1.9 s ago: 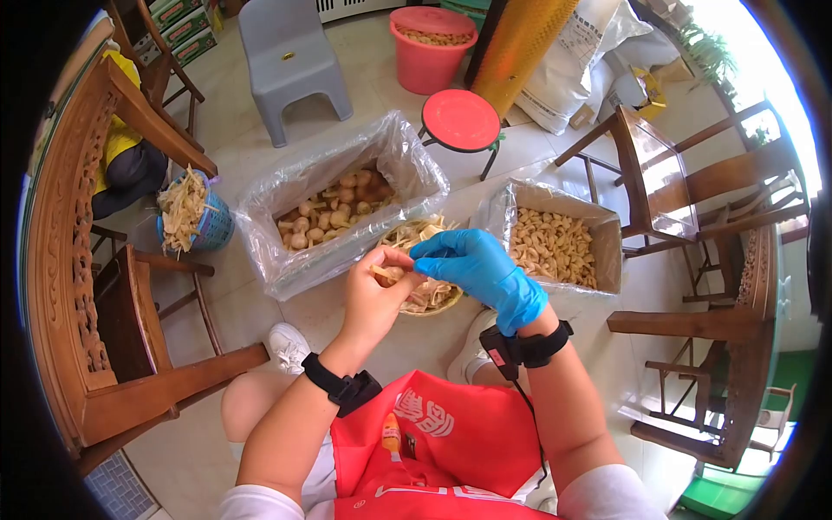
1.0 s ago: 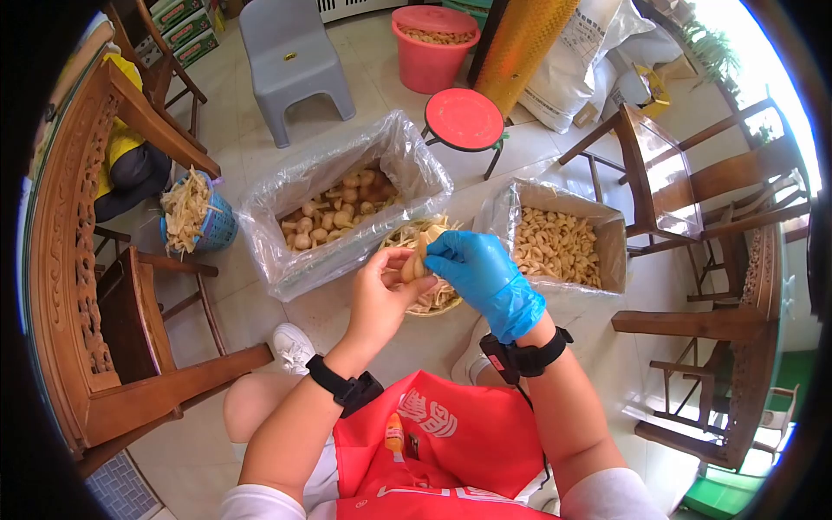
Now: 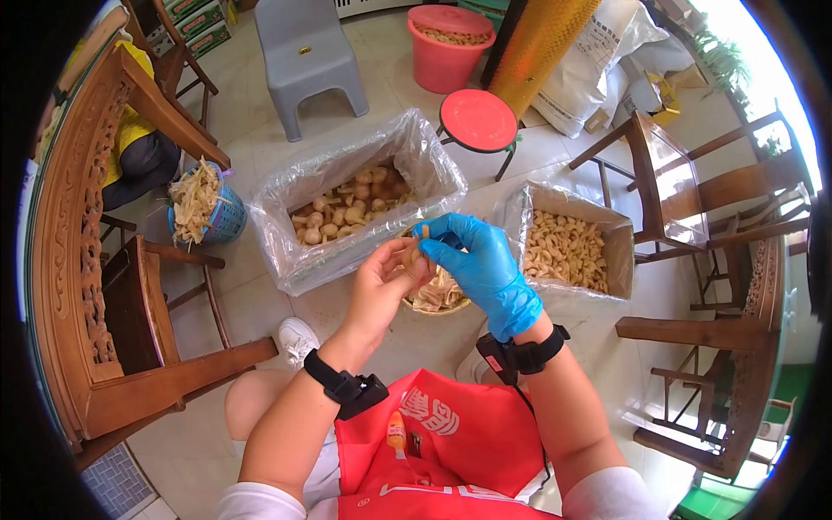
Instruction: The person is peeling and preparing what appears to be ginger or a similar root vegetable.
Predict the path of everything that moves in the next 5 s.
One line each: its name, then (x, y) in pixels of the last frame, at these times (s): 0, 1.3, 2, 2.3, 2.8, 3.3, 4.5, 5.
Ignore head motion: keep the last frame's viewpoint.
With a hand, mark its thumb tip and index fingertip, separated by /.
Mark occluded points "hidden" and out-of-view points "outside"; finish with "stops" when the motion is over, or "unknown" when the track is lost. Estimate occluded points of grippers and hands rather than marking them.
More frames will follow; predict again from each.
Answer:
garlic bulb: (416, 257) (407, 249) (423, 262) (366, 276) (430, 301) (430, 315) (425, 312) (470, 326)
left hand: (422, 260)/(418, 242) (398, 255)/(390, 232) (431, 269)/(426, 266) (439, 280)/(433, 263) (426, 310)/(425, 293) (441, 321)/(438, 299) (467, 309)/(460, 289) (472, 332)/(460, 310)
right hand: (428, 247)/(426, 230) (423, 264)/(425, 255) (463, 262)/(456, 261) (577, 240)/(572, 223) (533, 269)/(534, 250) (457, 315)/(458, 306) (505, 272)/(493, 266) (491, 311)/(486, 293)

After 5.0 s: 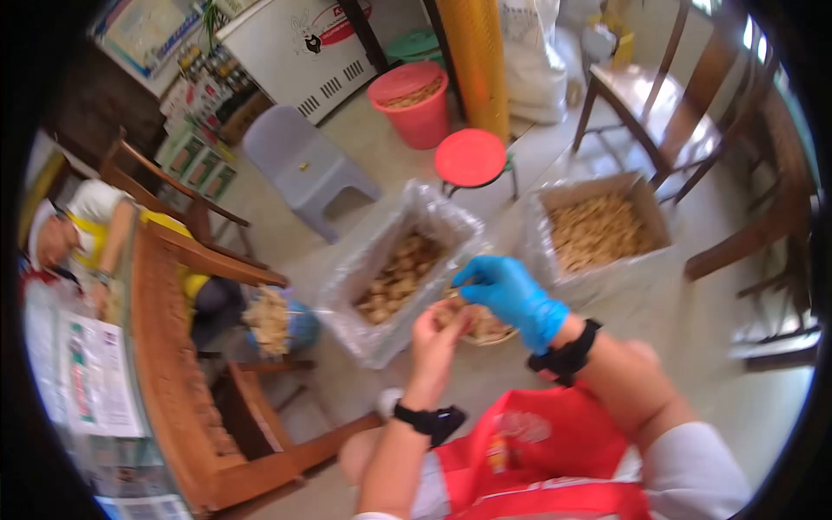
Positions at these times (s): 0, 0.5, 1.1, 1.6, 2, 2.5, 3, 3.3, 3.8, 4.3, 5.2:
garlic bulb: (449, 316) (419, 327) (464, 328) hidden hidden hidden hidden hidden (398, 379) (405, 377) (387, 378)
left hand: (448, 318)/(441, 309) (442, 319)/(435, 312) (454, 328)/(447, 324) (404, 380)/(402, 376) outside unknown
right hand: (450, 300)/(444, 291) (465, 275)/(463, 266) (522, 229)/(525, 210) (505, 271)/(509, 262) (507, 302)/(504, 305) (495, 315)/(479, 314) (516, 318)/(502, 318) (484, 319)/(470, 320) (407, 371)/(408, 360) (418, 374)/(420, 364) (409, 383)/(404, 370)

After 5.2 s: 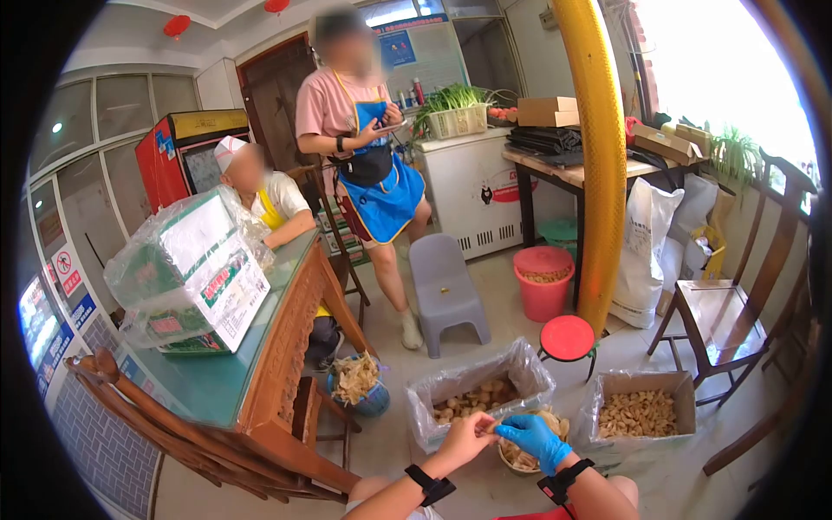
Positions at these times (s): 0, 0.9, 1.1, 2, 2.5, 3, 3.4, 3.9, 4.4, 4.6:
garlic bulb: (486, 426) (502, 421) (501, 417) (489, 419) (489, 417) (486, 409) (473, 401) (474, 404) (494, 417) (499, 419)
left hand: (499, 437)/(495, 424) (508, 423)/(510, 418) (509, 421)/(508, 416) (498, 418)/(498, 409) (497, 415)/(497, 406) (487, 408)/(487, 404) (476, 403)/(479, 401) (469, 405)/(474, 398) (496, 421)/(495, 412) (499, 426)/(498, 414)
right hand: (500, 433)/(497, 429) (511, 425)/(511, 426) (511, 423)/(514, 422) (503, 425)/(499, 420) (517, 412)/(511, 412) (583, 376)/(581, 373) (574, 371)/(574, 367) (588, 383)/(590, 373) (503, 415)/(503, 410) (507, 418)/(504, 417)

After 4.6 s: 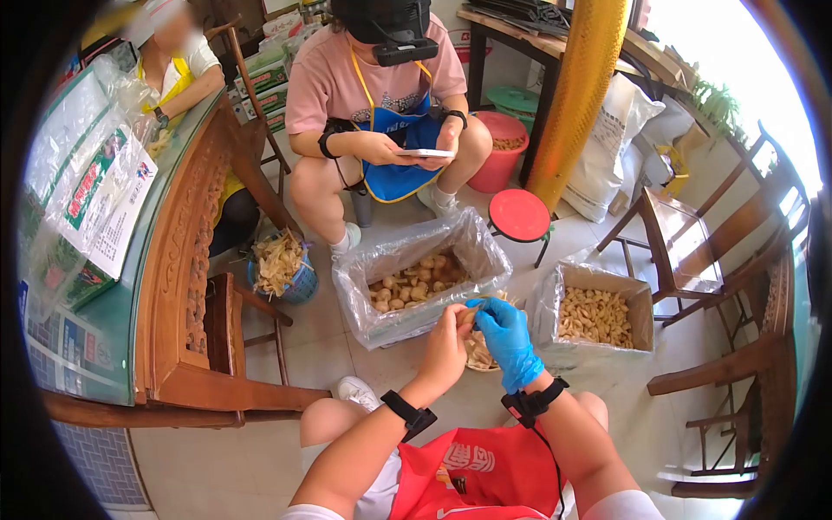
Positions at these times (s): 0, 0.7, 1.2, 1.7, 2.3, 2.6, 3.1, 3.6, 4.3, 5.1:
garlic bulb: (465, 318) (473, 309) (483, 302) (480, 307) (476, 307) (477, 308) (474, 310) (467, 307) (478, 304) (465, 301)
garlic clove: hidden hidden hidden hidden hidden hidden (492, 306) (514, 292) hidden hidden
left hand: (466, 328)/(464, 312) (483, 318)/(474, 301) (480, 309)/(476, 293) (478, 316)/(475, 300) (479, 316)/(475, 300) (480, 316)/(477, 299) (481, 319)/(478, 303) (478, 311)/(474, 299) (487, 312)/(480, 298) (469, 309)/(467, 305)
right hand: (476, 318)/(472, 316) (487, 303)/(481, 295) (497, 295)/(492, 294) (495, 294)/(489, 295) (491, 297)/(485, 298) (495, 297)/(489, 300) (504, 298)/(491, 300) (530, 283)/(515, 285) (586, 277)/(598, 266) (478, 308)/(478, 298)

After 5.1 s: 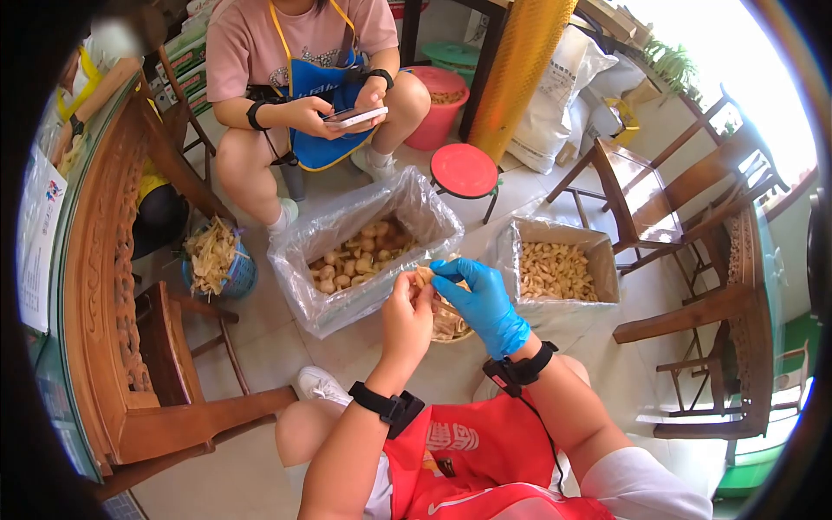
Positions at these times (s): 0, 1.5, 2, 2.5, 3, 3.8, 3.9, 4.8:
garlic bulb: (422, 277) (426, 285) (427, 300) (457, 269) (463, 262) (451, 285) (447, 283) (462, 278)
left hand: (429, 285)/(426, 281) (428, 286)/(431, 282) (426, 304)/(435, 298) (459, 272)/(464, 275) (465, 268)/(459, 262) (450, 291)/(446, 286) (450, 289)/(444, 284) (468, 286)/(466, 277)
right hand: (439, 284)/(437, 271) (432, 290)/(447, 297) (436, 306)/(449, 307) (474, 277)/(467, 284) (485, 258)/(476, 266) (465, 303)/(462, 301) (466, 290)/(461, 297) (475, 265)/(466, 278)

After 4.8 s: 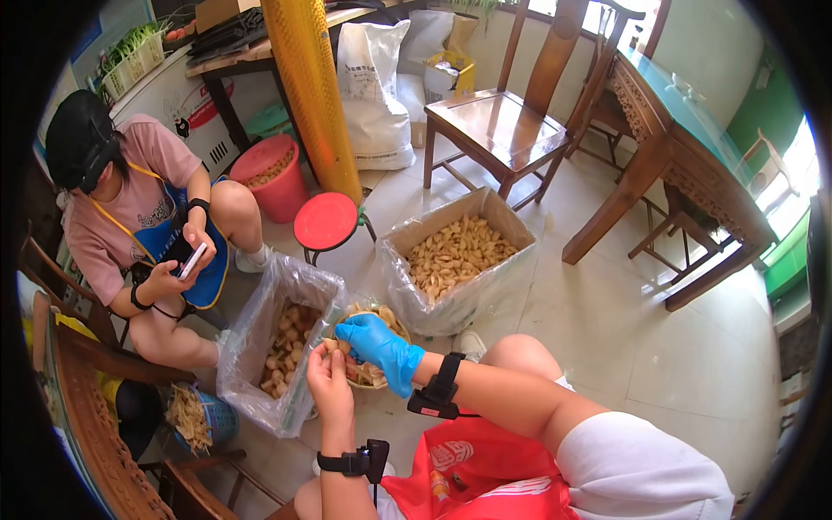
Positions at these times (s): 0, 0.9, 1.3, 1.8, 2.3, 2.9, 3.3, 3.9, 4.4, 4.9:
garlic bulb: (330, 347) (332, 348) (319, 363) hidden hidden hidden hidden hidden hidden hidden
left hand: (337, 352)/(333, 343) (333, 357)/(329, 347) (341, 359)/(329, 355) (343, 350)/(341, 348) (373, 341)/(363, 326) (344, 396)/(324, 381) (349, 422)/(334, 408) (370, 426)/(357, 414) stops
right hand: (335, 329)/(335, 343) (373, 279)/(379, 281) (335, 332)/(352, 346) (437, 239)/(454, 229) (382, 317)/(396, 310) (370, 345)/(375, 330) (347, 371)/(352, 356) (348, 388)/(349, 370) stops

